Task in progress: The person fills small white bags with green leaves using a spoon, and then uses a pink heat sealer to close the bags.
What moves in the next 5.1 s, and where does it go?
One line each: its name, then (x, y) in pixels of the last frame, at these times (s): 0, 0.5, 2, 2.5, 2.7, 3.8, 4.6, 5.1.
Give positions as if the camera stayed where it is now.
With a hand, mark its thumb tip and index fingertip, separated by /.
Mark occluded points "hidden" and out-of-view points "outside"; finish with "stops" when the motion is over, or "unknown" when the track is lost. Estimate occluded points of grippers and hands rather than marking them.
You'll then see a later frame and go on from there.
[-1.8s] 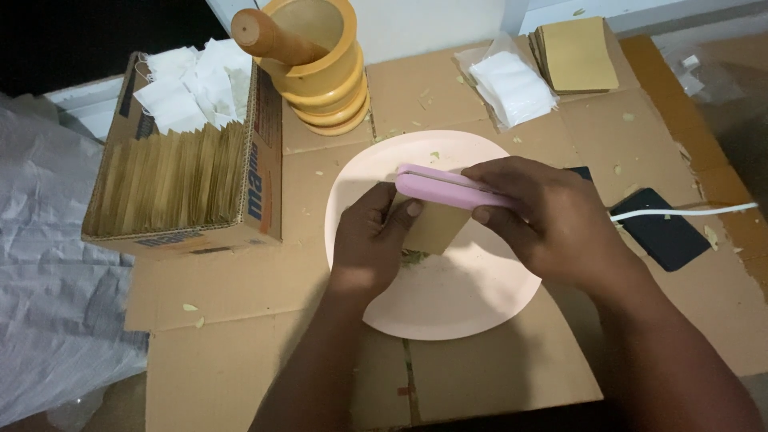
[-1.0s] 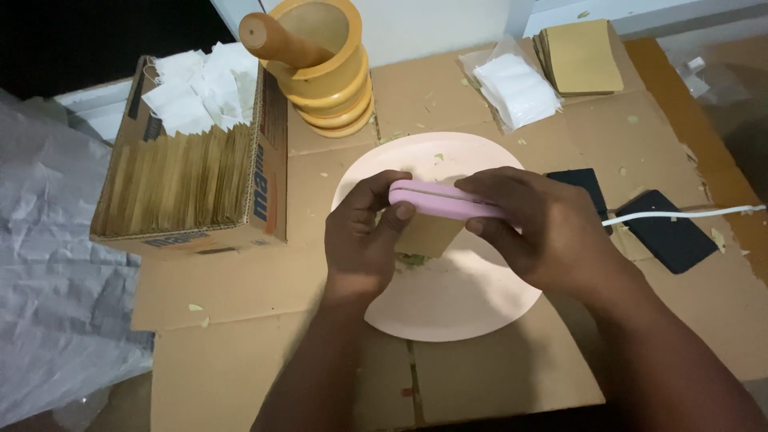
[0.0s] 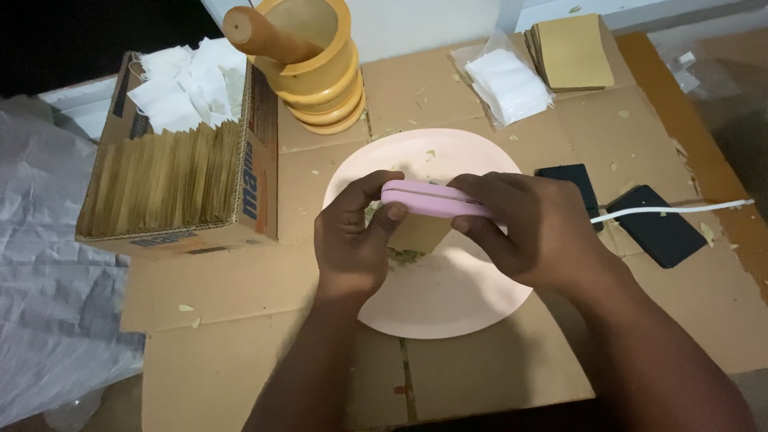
pink heat sealer: (482, 204) (491, 195) (508, 179) stops
brown paper envelope: (420, 226) (433, 213) stops
left hand: (400, 202)/(395, 176) (410, 205)/(402, 165) (427, 216)/(424, 215) stops
right hand: (457, 217)/(453, 185) (470, 200)/(463, 180) (490, 186)/(485, 164) (490, 185)/(486, 166) (489, 186)/(482, 164) (486, 187)/(484, 178) stops

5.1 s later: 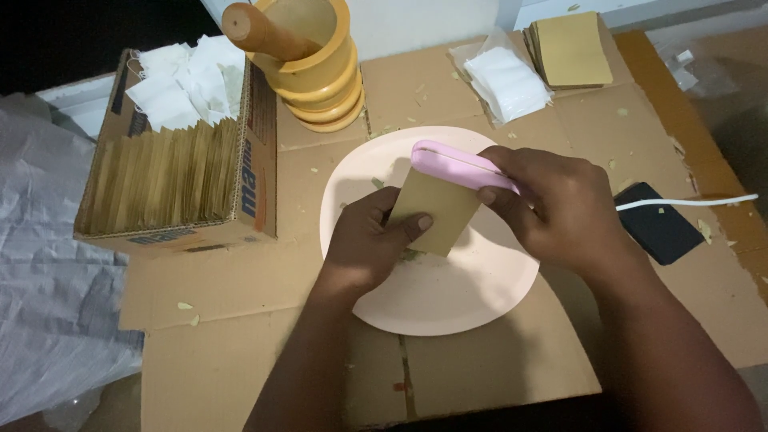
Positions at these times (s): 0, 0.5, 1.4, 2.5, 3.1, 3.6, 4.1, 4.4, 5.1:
pink heat sealer: (504, 179) (503, 179) (503, 180) (503, 180) (505, 180) (615, 109) (627, 133) (632, 145) (632, 145)
brown paper envelope: (436, 206) (435, 206) (435, 208) (435, 207) (435, 206) (437, 195) (429, 190) (406, 173) (423, 189)
left hand: (428, 216)/(424, 214) (424, 217)/(423, 217) (428, 218)/(419, 222) (428, 218)/(423, 218) (426, 218)/(427, 208) (424, 211)/(426, 200) (418, 205)/(419, 187) (414, 196)/(406, 178) (373, 181)/(365, 166)
right hand: (488, 186)/(482, 171) (486, 186)/(482, 168) (485, 188)/(479, 170) (485, 188)/(482, 176) (483, 190)/(473, 164) (605, 132)/(625, 114) (603, 141)/(639, 137) (470, 185)/(455, 153) (462, 193)/(450, 160)

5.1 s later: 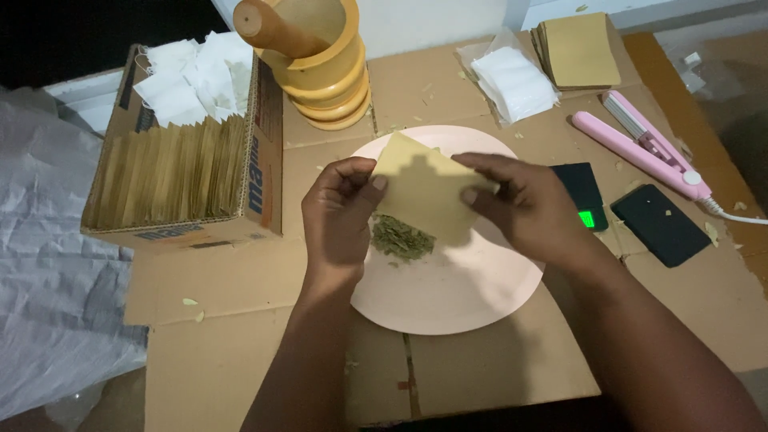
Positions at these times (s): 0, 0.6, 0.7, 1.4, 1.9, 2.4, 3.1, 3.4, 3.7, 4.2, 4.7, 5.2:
brown paper envelope: (430, 188) (438, 195) (436, 195) (310, 159) (51, 187) (88, 179) (112, 172) (132, 159) (143, 153) (153, 161) (176, 150) (181, 150)
left hand: (380, 179)/(372, 164) (387, 191)/(380, 161) (387, 194)/(384, 159) (278, 193)/(256, 162) (27, 233)/outside (68, 218)/(32, 189) (96, 211)/(71, 182) (119, 195)/(96, 164) (129, 184)/(109, 153) (146, 208)/(131, 177) (137, 170)/(157, 139) (160, 172)/(166, 157)
right hand: (468, 192)/(457, 160) (485, 184)/(473, 151) (487, 181)/(475, 149) (494, 167)/(499, 131) (496, 159)/(501, 124) (501, 161)/(505, 128) (502, 159)/(505, 127) (502, 158)/(507, 124) stops

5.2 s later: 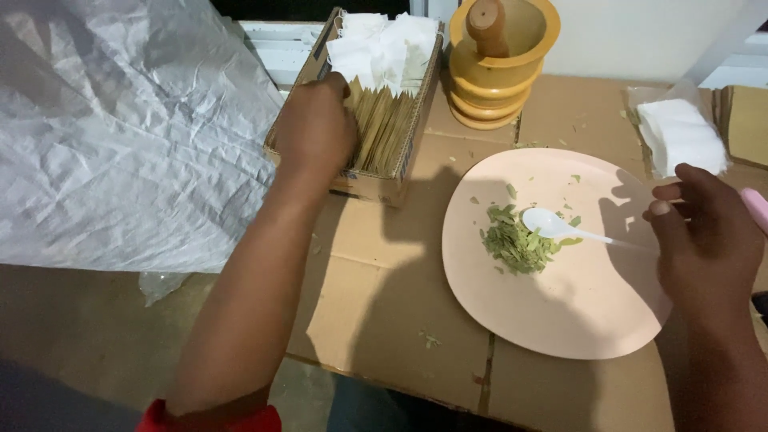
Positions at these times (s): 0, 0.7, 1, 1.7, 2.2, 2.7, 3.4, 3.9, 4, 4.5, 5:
left hand: (331, 115)/(339, 104) (385, 111)/(353, 81) (397, 116)/(358, 81) (403, 123)/(358, 78) (392, 121)/(366, 82) (401, 129)/(383, 86) (402, 131)/(382, 85) (409, 130)/(388, 80) (409, 129)/(388, 82) (448, 157)/(438, 77) (510, 205)/(496, 162)
right hand: (661, 203)/(680, 171) (661, 204)/(680, 172) (663, 206)/(680, 172) (662, 205)/(681, 173) (659, 205)/(675, 174) (657, 205)/(675, 175) (658, 206)/(677, 172) (660, 207)/(676, 174) (662, 205)/(677, 173) (662, 202)/(674, 176) (661, 201)/(665, 179)

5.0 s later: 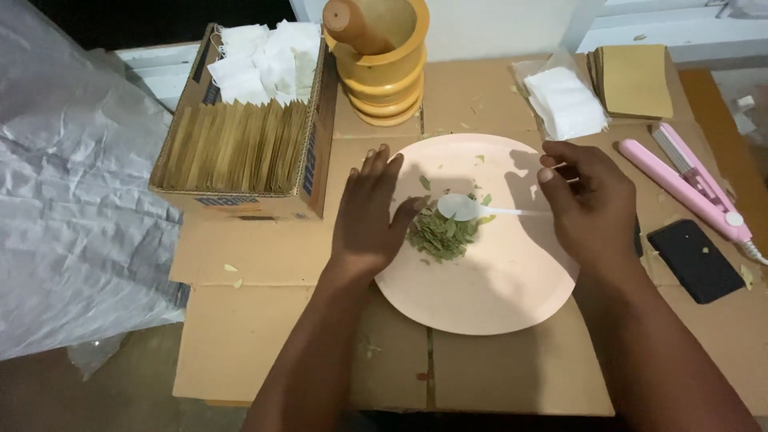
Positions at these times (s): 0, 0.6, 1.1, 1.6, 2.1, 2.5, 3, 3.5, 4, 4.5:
small white tea bag: hidden hidden hidden hidden (225, 76) (239, 67) (215, 49) (424, 184) (504, 202) (492, 193)
left hand: (419, 198)/(400, 158) (373, 158)/(368, 134) (234, 78)/(234, 55) (231, 101)/(239, 92) (212, 74)/(216, 53) (194, 43)/(213, 44) (185, 21)/(188, 8) (405, 164)/(408, 154) (493, 197)/(487, 154) (472, 201)/(471, 178)
right hand: (547, 168)/(547, 147) (532, 172)/(532, 154) (530, 181)/(532, 165) (542, 182)/(544, 160) (543, 179)/(543, 156) (546, 177)/(545, 153) (544, 176)/(544, 157) (548, 191)/(551, 163) (515, 204)/(520, 174) (590, 164)/(600, 133)

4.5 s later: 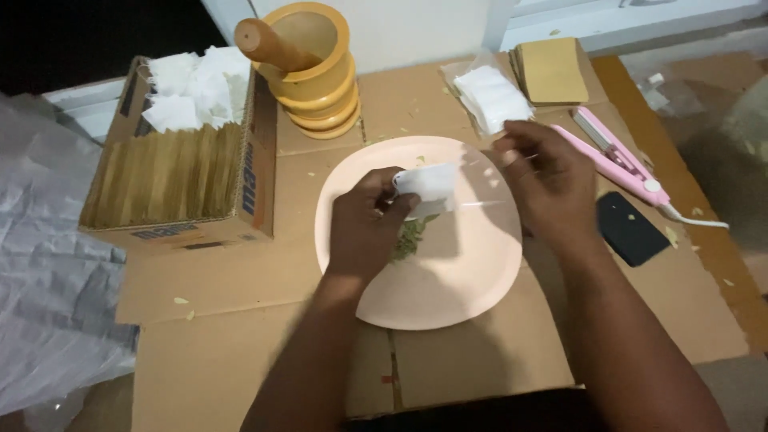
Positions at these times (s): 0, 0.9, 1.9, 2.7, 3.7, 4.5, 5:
small white tea bag: (427, 190) (413, 189) (412, 190) (413, 190) (520, 164) (547, 177) (541, 187)
left hand: (410, 199)/(406, 178) (396, 187)/(391, 172) (395, 187)/(390, 172) (395, 190)/(390, 173) (411, 188)/(403, 167) stops
right hand: (505, 151)/(509, 122) (565, 239)/(576, 219) (594, 230)/(594, 212) (591, 232)/(594, 212) (533, 179)/(550, 132) (566, 188)/(575, 155) (606, 172)/(615, 149)

